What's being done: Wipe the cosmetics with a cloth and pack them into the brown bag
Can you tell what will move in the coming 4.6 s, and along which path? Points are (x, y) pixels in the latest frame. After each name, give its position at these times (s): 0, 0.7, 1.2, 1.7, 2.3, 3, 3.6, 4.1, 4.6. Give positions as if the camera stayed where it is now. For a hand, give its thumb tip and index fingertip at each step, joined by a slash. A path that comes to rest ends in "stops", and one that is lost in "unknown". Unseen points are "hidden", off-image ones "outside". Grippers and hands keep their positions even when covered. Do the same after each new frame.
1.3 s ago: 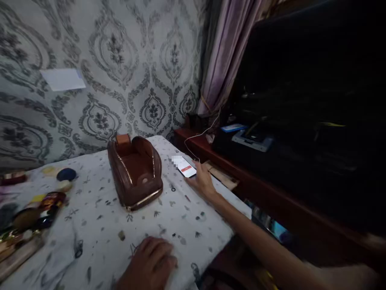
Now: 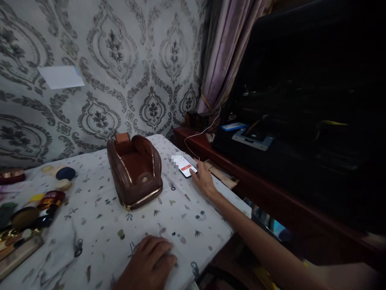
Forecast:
right hand: (191, 169)/(193, 160) (193, 168)/(195, 161) (193, 168)/(196, 161) (193, 168)/(196, 161) (193, 167)/(196, 161) (193, 168)/(196, 161) (193, 168)/(196, 161) (193, 168)/(195, 161) (150, 223)/(140, 217)

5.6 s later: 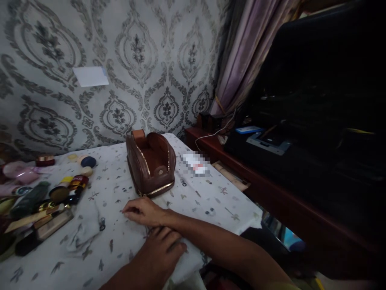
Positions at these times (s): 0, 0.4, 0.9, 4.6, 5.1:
round pink compact: (13, 169) (13, 169) (13, 169) (13, 169) (59, 172)
left hand: (177, 250)/(186, 248) (177, 261)/(183, 248) (108, 229)/(113, 216) (38, 167)/(38, 162) (65, 175)/(64, 170)

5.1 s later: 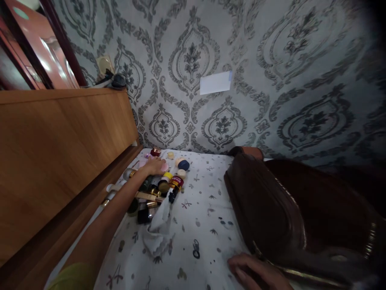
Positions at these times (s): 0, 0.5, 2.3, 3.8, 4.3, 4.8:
white cloth: (159, 228) (159, 228) (159, 228) (208, 257) (194, 226) (198, 241)
square gold compact with glittery lid: hidden hidden hidden (212, 281) (209, 274) outside
round pink compact: (162, 166) (160, 161) (176, 203) (178, 215) stops
left hand: (165, 170)/(165, 165) (163, 167)/(161, 153) (141, 159)/(138, 156) (206, 269)/(208, 244) (194, 232)/(194, 234) (203, 252)/(199, 243)

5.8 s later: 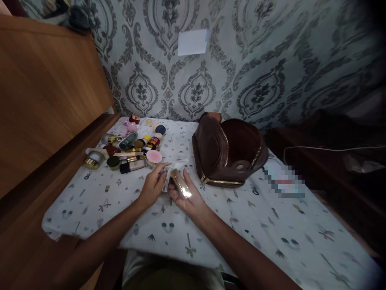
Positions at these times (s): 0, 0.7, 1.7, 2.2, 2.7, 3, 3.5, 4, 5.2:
white cloth: (171, 171) (166, 175) (163, 176) (157, 166) (159, 171) (154, 172) (162, 170) (156, 172) (179, 170)
square gold compact with glittery lid: (180, 184) (177, 179) (173, 175) (168, 174) (171, 170) (166, 172) (172, 170) (167, 171) (176, 179)
left hand: (167, 172)/(172, 165) (163, 171)/(169, 164) (164, 170)/(167, 163) (158, 165)/(161, 159) (163, 168)/(162, 161) (157, 164)/(156, 159) (168, 173)/(168, 160) (158, 165)/(158, 158) (166, 179)/(176, 175)
right hand: (181, 166)/(173, 173) (184, 165)/(177, 167) (180, 168)/(179, 171) (173, 174)/(174, 170) (176, 172)/(179, 174) (173, 176)/(174, 173) (175, 173)/(176, 169) (174, 174)/(175, 173) (181, 173)/(174, 174)

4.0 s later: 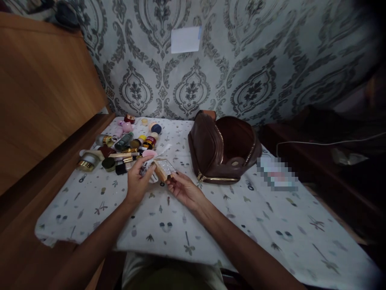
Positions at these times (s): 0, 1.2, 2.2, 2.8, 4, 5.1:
white cloth: (152, 172) (175, 169) (159, 176) (158, 177) (170, 169) (164, 175)
square gold compact with glittery lid: (163, 170) (173, 178) (167, 178) (171, 171) (180, 165) (178, 164)
left hand: (155, 165)/(154, 157) (163, 179)/(172, 174) (158, 172)/(163, 165) (158, 171)/(163, 164) (162, 179)/(173, 175) (160, 176)/(164, 174)
right hand: (171, 173)/(171, 172) (177, 172)/(171, 173) (168, 185)/(162, 176) (174, 177)/(170, 168) (185, 164)/(176, 164) (187, 165)/(177, 164)

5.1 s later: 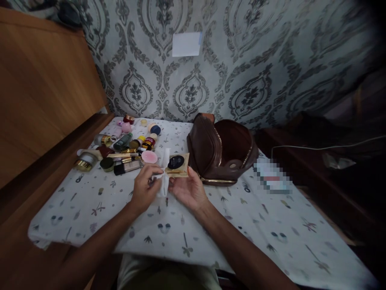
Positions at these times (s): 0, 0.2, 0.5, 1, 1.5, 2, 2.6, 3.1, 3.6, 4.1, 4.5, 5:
white cloth: (163, 176) (162, 176) (158, 178) (155, 180) (156, 178) (154, 178) (152, 177) (156, 181) (158, 182) (160, 183) (162, 188) (157, 183)
square gold compact with glittery lid: (178, 165) (177, 165) (173, 167) (170, 175) (166, 177) (167, 175) (167, 173) (166, 180) (167, 179) (172, 175) (172, 173) (167, 180)
left hand: (160, 177)/(164, 175) (160, 174)/(161, 172) (156, 171)/(158, 168) (154, 168)/(154, 166) (153, 168)/(154, 166) (152, 166)/(153, 163) (154, 165)/(151, 160) (158, 167)/(154, 165) (159, 170)/(157, 167) (158, 172)/(159, 171) (163, 175)/(163, 174) (159, 169)/(157, 168)
right hand: (187, 166)/(176, 165) (188, 166)/(177, 165) (183, 166)/(171, 166) (177, 172)/(168, 172) (165, 184)/(165, 169) (173, 172)/(165, 173) (173, 170)/(169, 168) (164, 184)/(159, 175) (168, 180)/(162, 178) (173, 174)/(168, 176) (174, 173)/(168, 172) (166, 184)/(160, 172)

